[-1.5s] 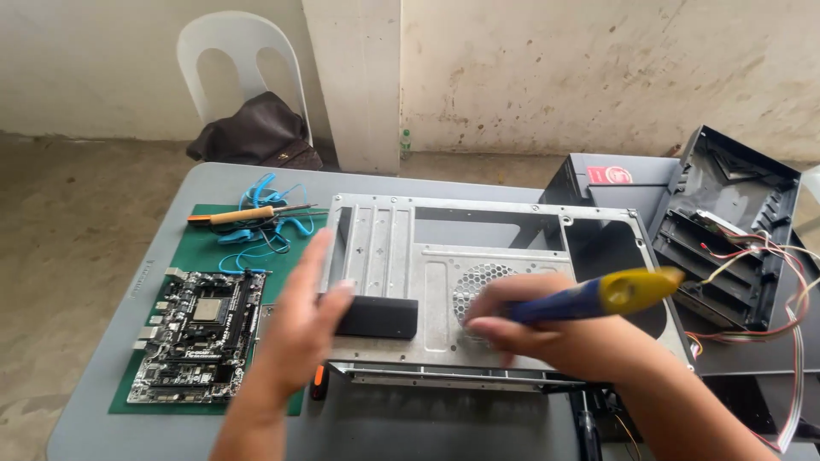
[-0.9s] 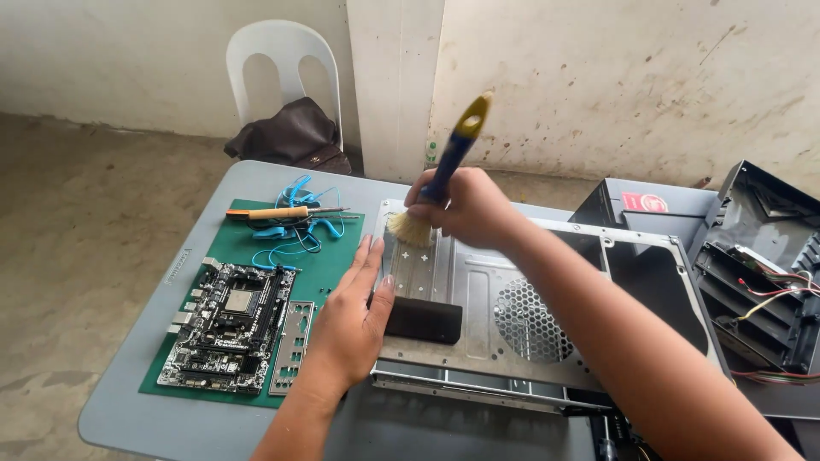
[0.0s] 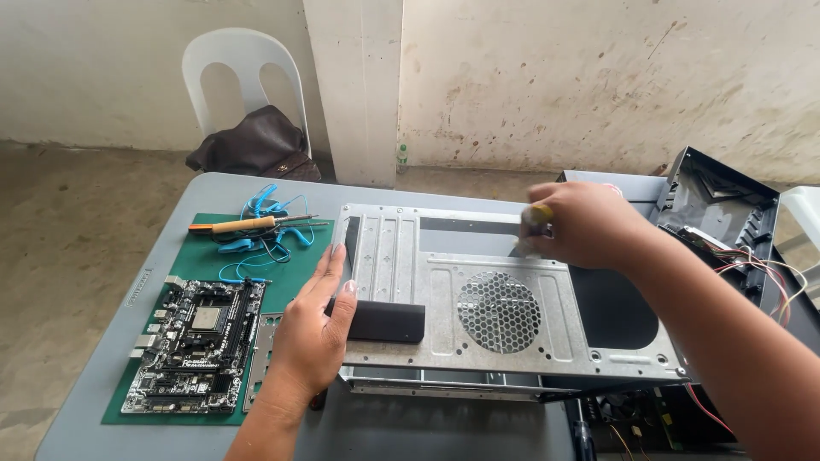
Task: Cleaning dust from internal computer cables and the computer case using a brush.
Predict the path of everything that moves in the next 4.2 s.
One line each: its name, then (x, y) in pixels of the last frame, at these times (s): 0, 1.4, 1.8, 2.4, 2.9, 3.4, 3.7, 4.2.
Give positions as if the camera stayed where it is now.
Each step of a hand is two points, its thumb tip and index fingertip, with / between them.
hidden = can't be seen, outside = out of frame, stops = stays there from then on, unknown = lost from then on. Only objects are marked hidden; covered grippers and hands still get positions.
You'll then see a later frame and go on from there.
blue and yellow brush: (536, 224) (709, 329) (760, 348) (626, 401) (606, 290) (577, 281) (609, 385) (624, 417)
metal computer case chassis: (500, 301) (500, 301) (500, 301) (489, 302) (474, 307) (465, 308) (462, 315) (470, 313)
left hand: (347, 288)/(342, 249) (347, 292)/(342, 255) (350, 296)/(340, 258) (348, 375)/(344, 392) (341, 313)/(331, 314) (349, 289)/(339, 300) (318, 331)/(330, 319) (339, 405)/(324, 410)
right hand: (518, 240)/(524, 238) (659, 315)/(660, 332) (711, 332)/(699, 337) (600, 373)/(618, 381) (585, 293)/(601, 289) (566, 288)/(578, 280) (580, 391)/(582, 370) (595, 409)/(600, 417)

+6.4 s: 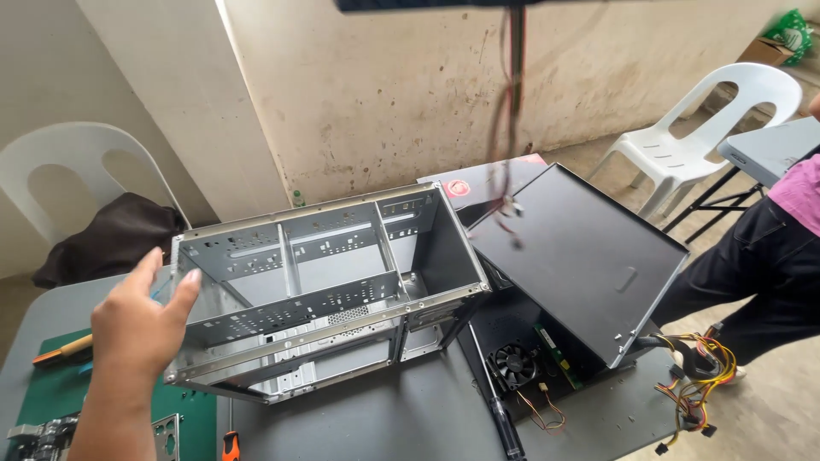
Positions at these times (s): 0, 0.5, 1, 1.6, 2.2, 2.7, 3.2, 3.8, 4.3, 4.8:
blue and yellow brush: hidden hidden hidden (507, 180) (503, 187) (498, 198) (485, 220) (483, 221) (489, 212) (495, 204)
black and red front panel with cables: hidden hidden (374, 45) (350, 187) (349, 194) (348, 213) (347, 252) (337, 263) (398, 195) (366, 249)
left hand: (192, 277)/(158, 254) (277, 139)/(171, 13) (228, 259)/(251, 247) (277, 347)/(218, 369) (242, 359)/(260, 336) (235, 349)/(242, 349) (271, 420)/(288, 424) (307, 430)/(292, 453) unknown

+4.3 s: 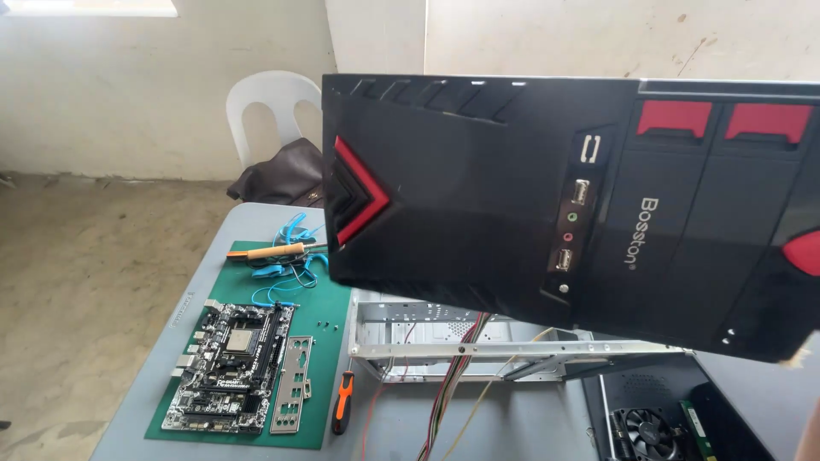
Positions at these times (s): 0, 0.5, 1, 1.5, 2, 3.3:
blue and yellow brush: (709, 260) (713, 252) (684, 247) (680, 246) (695, 248) (754, 324)
black and red front panel with cables: (570, 205) (517, 250) (508, 253) (511, 271) (522, 285) (540, 369)
right hand: (780, 226)/(797, 243) (674, 215)/(665, 234) (647, 212)/(636, 233) (632, 216)/(644, 262) (648, 226)/(649, 263) (713, 323)/(679, 301)

